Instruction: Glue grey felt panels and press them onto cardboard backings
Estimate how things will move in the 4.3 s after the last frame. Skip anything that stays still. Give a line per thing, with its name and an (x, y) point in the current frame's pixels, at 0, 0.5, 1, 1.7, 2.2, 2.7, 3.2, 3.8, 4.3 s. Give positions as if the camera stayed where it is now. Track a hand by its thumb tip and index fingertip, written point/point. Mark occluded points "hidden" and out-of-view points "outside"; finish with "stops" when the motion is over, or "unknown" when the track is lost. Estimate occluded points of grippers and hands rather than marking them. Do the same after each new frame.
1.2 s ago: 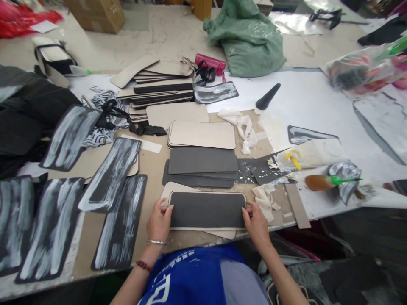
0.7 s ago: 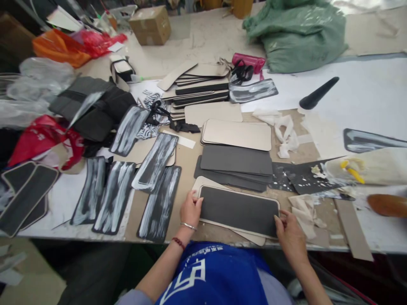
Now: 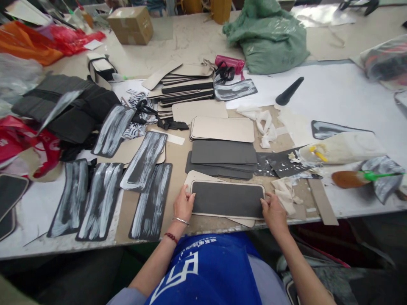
grey felt panel: (228, 199) (225, 199) (227, 199) (225, 200) (226, 201) (227, 199) (223, 203) (236, 201) (235, 194)
beige cardboard backing: (228, 200) (228, 200) (228, 200) (228, 200) (228, 200) (228, 200) (224, 205) (238, 202) (235, 194)
left hand: (192, 194)/(188, 186) (193, 195)/(189, 187) (192, 195)/(188, 186) (214, 202)/(213, 186) (214, 202)/(210, 186) (214, 201)/(210, 186) (192, 185)/(187, 175) (193, 183)/(200, 179) (198, 183)/(202, 182)
right hand: (263, 200)/(264, 195) (264, 200)/(264, 195) (263, 199)/(264, 194) (225, 198)/(229, 183) (251, 196)/(257, 182) (262, 192)/(264, 198) (267, 195)/(267, 197) (302, 194)/(296, 193) (271, 182)/(275, 187)

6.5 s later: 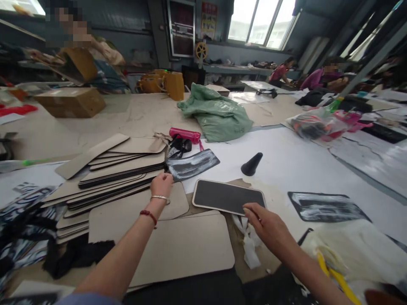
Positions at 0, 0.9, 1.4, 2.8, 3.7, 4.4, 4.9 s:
grey felt panel: (228, 197) (227, 214) stops
beige cardboard backing: (228, 198) (227, 216) stops

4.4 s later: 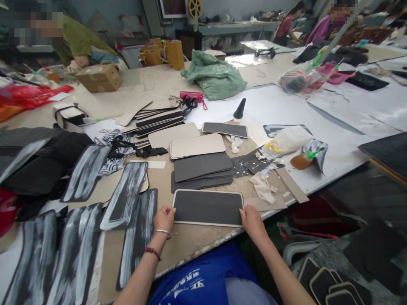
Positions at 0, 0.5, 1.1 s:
left hand: (173, 209)/(174, 213) (176, 210)/(173, 205) (215, 218)/(214, 199)

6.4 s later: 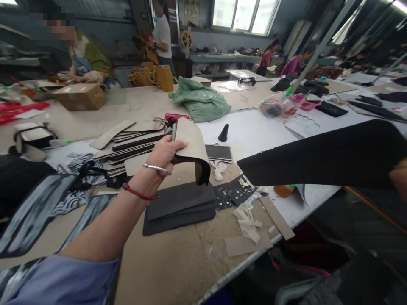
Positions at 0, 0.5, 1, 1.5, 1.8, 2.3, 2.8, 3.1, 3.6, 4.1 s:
grey felt panel: hidden hidden (229, 277) outside (165, 248) (182, 264) (178, 265) (179, 263) stops
stack of beige cardboard backings: (191, 148) (194, 247) (188, 263) (182, 264) stops
beige cardboard backing: (191, 144) (195, 243) (191, 257) (181, 266) stops
left hand: (187, 144)/(183, 139) (154, 259)/(154, 248) (152, 282)/(149, 274) (128, 271)/(140, 259) (112, 279)/(118, 275) (131, 303)/outside (130, 303)/outside (131, 302)/outside (130, 300)/outside (151, 289)/(151, 267)

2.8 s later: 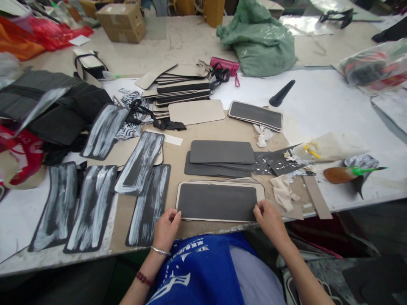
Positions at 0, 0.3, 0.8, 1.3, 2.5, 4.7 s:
grey felt panel: (217, 202) (217, 201) (218, 203) (218, 201) (218, 201) (226, 203)
beige cardboard backing: (217, 202) (217, 202) (217, 202) (217, 202) (217, 202) (226, 204)
left hand: (182, 212)/(179, 220) (181, 212)/(179, 219) (180, 211)/(178, 218) (197, 210)/(197, 196) (211, 220)/(211, 193) (187, 192)/(189, 188)
right hand: (257, 207)/(259, 212) (257, 205)/(258, 210) (254, 205)/(257, 210) (255, 205)/(257, 209) (256, 206)/(260, 205) (259, 198)/(262, 205)

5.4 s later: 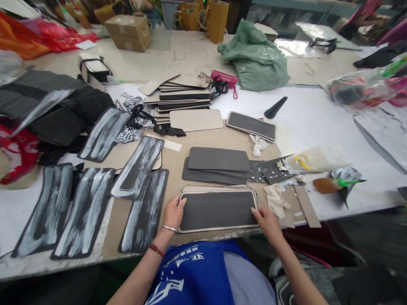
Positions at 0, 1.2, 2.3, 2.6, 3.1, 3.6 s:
grey felt panel: (218, 211) (218, 207) (221, 205) (220, 206) (227, 181) (252, 125)
beige cardboard backing: (218, 212) (218, 208) (221, 206) (220, 207) (227, 182) (251, 125)
left hand: (186, 199)/(184, 205) (180, 192)/(184, 200) (200, 204)/(192, 188) (185, 204)/(178, 193) (195, 174)/(194, 173) (224, 124)/(216, 120)
right hand: (254, 209)/(261, 218) (251, 207)/(258, 217) (251, 208)/(256, 215) (253, 207)/(257, 214) (262, 183)/(267, 192) (283, 132)/(283, 134)

